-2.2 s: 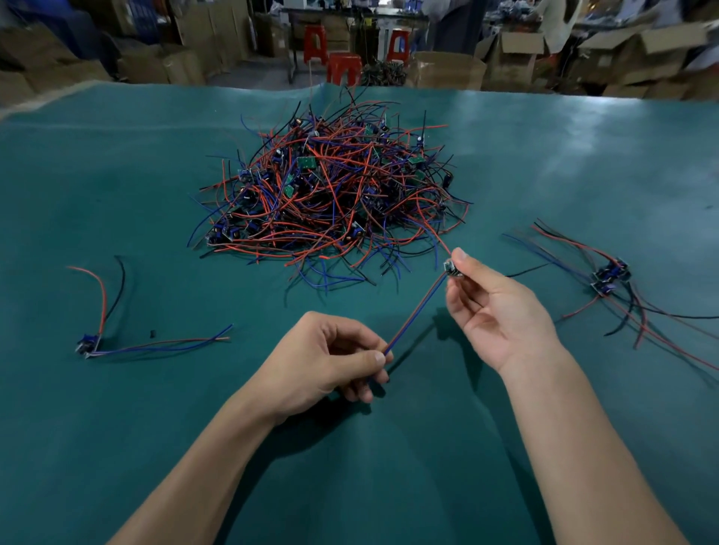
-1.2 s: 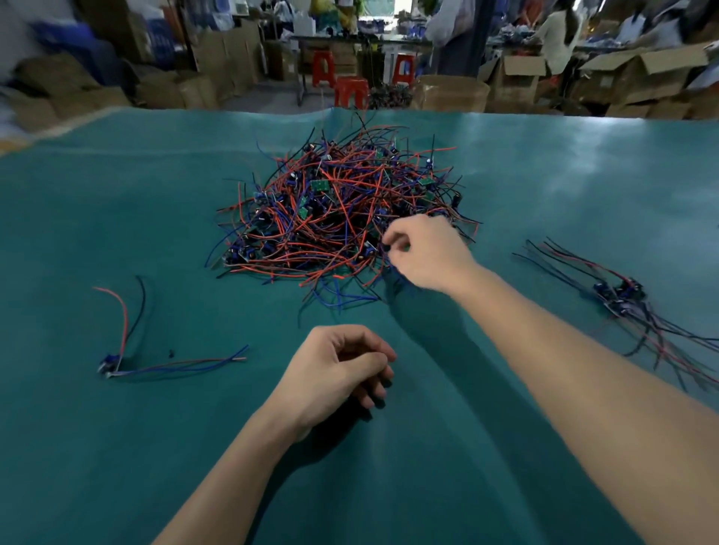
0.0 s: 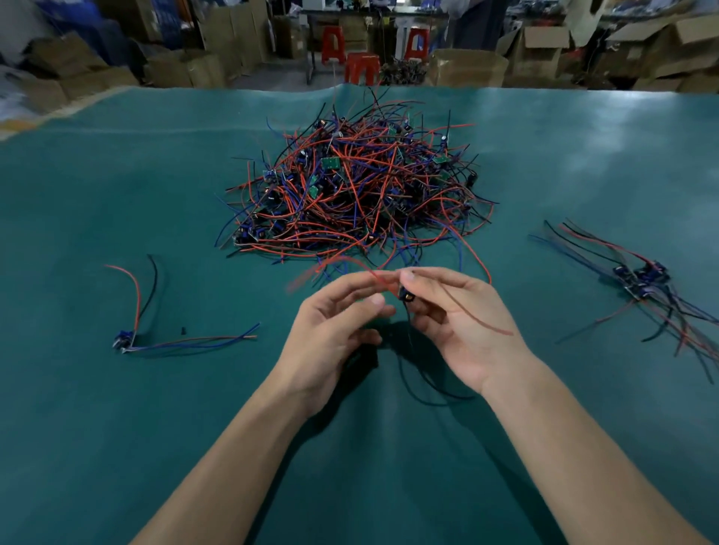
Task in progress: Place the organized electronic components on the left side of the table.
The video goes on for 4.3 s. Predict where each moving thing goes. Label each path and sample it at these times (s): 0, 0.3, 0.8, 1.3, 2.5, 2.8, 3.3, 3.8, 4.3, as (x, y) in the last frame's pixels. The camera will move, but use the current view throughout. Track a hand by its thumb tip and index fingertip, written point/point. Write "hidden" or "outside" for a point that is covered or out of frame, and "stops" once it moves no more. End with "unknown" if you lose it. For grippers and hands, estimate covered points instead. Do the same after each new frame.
small circuit board with wires: (407, 294) (406, 295) (404, 310) (409, 324) (509, 256) (617, 278) (612, 269) stops
small circuit board with wires: hidden hidden hidden hidden hidden hidden (365, 228) (385, 223) (418, 285)
left hand: (385, 302)/(395, 277) (383, 296)/(388, 296) (395, 319)/(401, 314) (400, 335)/(406, 331) (402, 342)/(406, 342) (395, 327)/(400, 332) (377, 319)/(388, 315) (377, 318)/(386, 313) (382, 294)/(399, 263)
right hand: (402, 279)/(398, 274) (401, 281)/(400, 274) (388, 288)/(402, 295) (441, 264)/(445, 282) (503, 253)/(504, 251) (601, 272)/(616, 265) (368, 236)/(362, 223) (394, 220)/(395, 225) (426, 278)/(412, 280)

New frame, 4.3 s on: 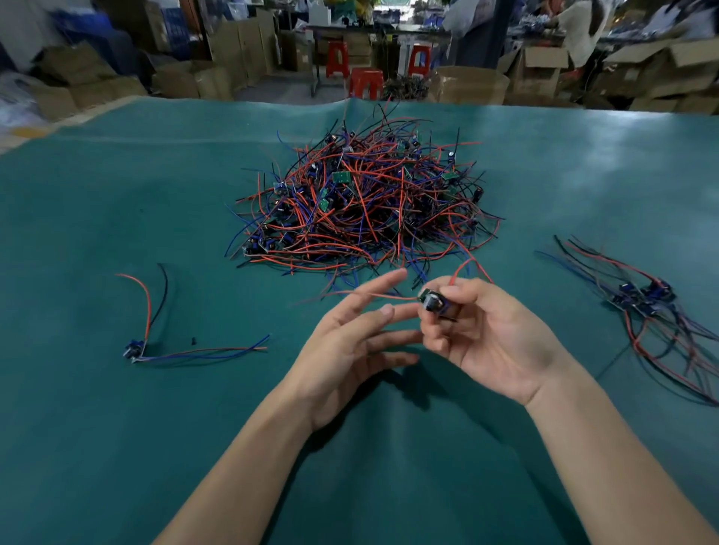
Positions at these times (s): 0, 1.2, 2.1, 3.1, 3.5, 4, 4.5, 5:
small circuit board with wires: (434, 301) (603, 299) hidden (584, 295) stops
small circuit board with wires: hidden hidden (444, 152) (368, 305) (368, 311) (383, 331) (396, 306) (396, 318)
left hand: (396, 309)/(412, 278) (385, 353)/(402, 334) (389, 342)/(402, 331) (386, 314)/(381, 304) (386, 321)/(398, 312) (397, 348)/(424, 330) (393, 318)/(401, 309) (398, 319)/(409, 328)
right hand: (440, 295)/(427, 296) (596, 283)/(629, 287) (449, 157)/(439, 138) (415, 321)/(413, 303) (428, 325)/(414, 296) (402, 353)/(390, 332) (417, 297)/(415, 293) (405, 317)/(398, 315)

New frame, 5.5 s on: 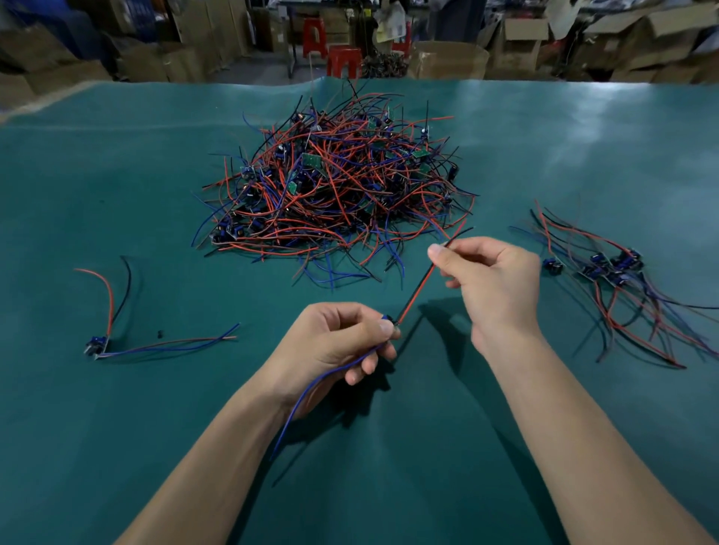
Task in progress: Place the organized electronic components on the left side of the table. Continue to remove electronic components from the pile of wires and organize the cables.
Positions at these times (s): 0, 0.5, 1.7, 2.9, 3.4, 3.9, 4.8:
small circuit board with wires: (388, 321) (372, 301) (434, 251) (137, 304) stops
small circuit board with wires: hidden hidden hidden hidden (380, 198) (515, 200) (385, 293)
left hand: (393, 329)/(395, 341) (375, 316)/(382, 312) (382, 326)/(391, 336) (365, 322)/(379, 318) (366, 319)/(378, 320) (362, 311)/(367, 295) (383, 309)/(397, 320)
right hand: (431, 245)/(443, 253) (520, 234)/(513, 245) (439, 245)/(448, 242) (383, 159)/(371, 167) (367, 206)/(386, 191) (527, 195)/(501, 190) (395, 290)/(384, 275)

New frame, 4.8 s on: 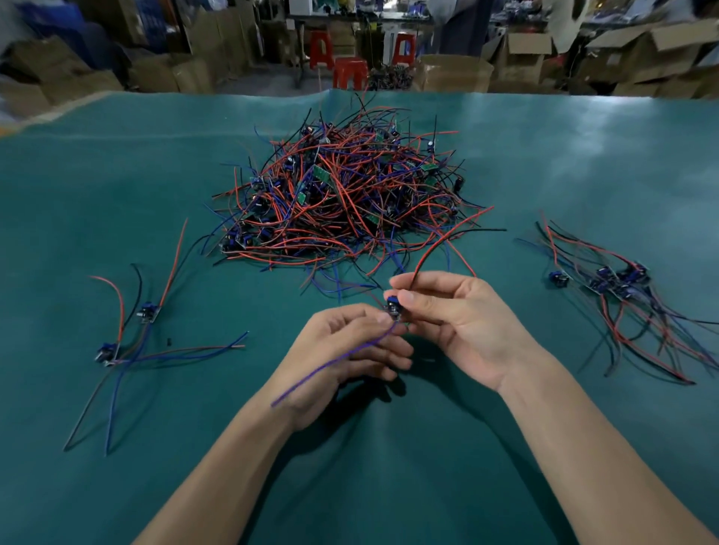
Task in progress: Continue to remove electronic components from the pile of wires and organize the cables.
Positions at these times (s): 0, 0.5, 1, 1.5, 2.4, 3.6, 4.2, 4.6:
small circuit board with wires: (393, 305) (387, 323) (399, 336) (392, 327) (427, 281) (86, 359) stops
small circuit board with wires: hidden hidden hidden hidden hidden hidden (356, 152) (432, 267)
left hand: (392, 322)/(405, 332) (401, 334)/(404, 350) (414, 351)/(409, 371) (404, 348)/(408, 350) (410, 341)/(418, 364) (383, 347)/(397, 343) (385, 341)/(398, 337) (350, 270)/(384, 272)
right hand: (404, 302)/(392, 287) (395, 299)/(395, 306) (469, 247)/(474, 263) (516, 233)/(482, 251) (433, 271)/(432, 270) (276, 197)/(269, 184) (359, 167)/(354, 151) (421, 290)/(419, 262)

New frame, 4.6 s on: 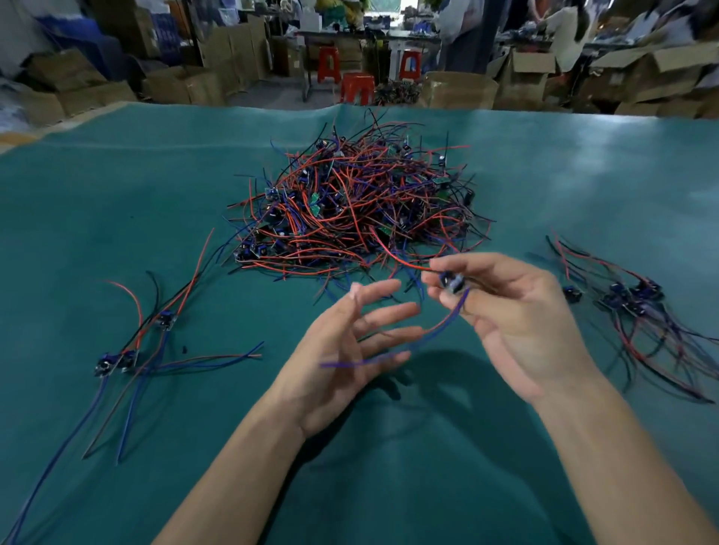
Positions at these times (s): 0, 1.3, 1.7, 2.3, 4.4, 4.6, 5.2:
small circuit board with wires: (452, 281) (407, 332) (409, 346) (418, 339) (140, 318) stops
left hand: (370, 282)/(401, 284) (413, 335)/(413, 346) (421, 348)/(407, 358) (413, 357)/(411, 348) unknown
right hand: (439, 303)/(439, 276) (413, 330)/(400, 326) (461, 289)/(464, 289) (532, 258)/(487, 277) (125, 300)/(166, 304) (307, 229)/(300, 234) (379, 233)/(395, 219)

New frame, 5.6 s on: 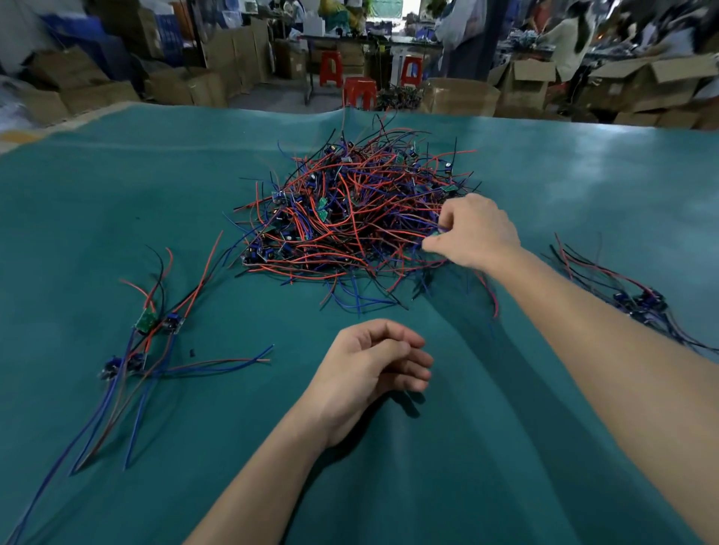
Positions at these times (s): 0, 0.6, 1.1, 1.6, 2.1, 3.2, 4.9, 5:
small circuit board with wires: (436, 234) (486, 242) (408, 314) (413, 328) (424, 346) (407, 322) (98, 356) (98, 356)
left hand: (405, 348)/(418, 347) (403, 347)/(418, 345) (403, 314)/(414, 316) (411, 338)/(410, 343) (427, 354)/(415, 362) (404, 344)/(399, 341) (414, 360)/(422, 370) (419, 362)/(429, 371)
right hand: (425, 244)/(441, 235) (490, 253)/(487, 236) (406, 318)/(407, 322) (410, 323)/(412, 326) (459, 287)/(460, 293) (392, 331)/(394, 323) (302, 236)/(302, 250) (408, 229)/(393, 233)

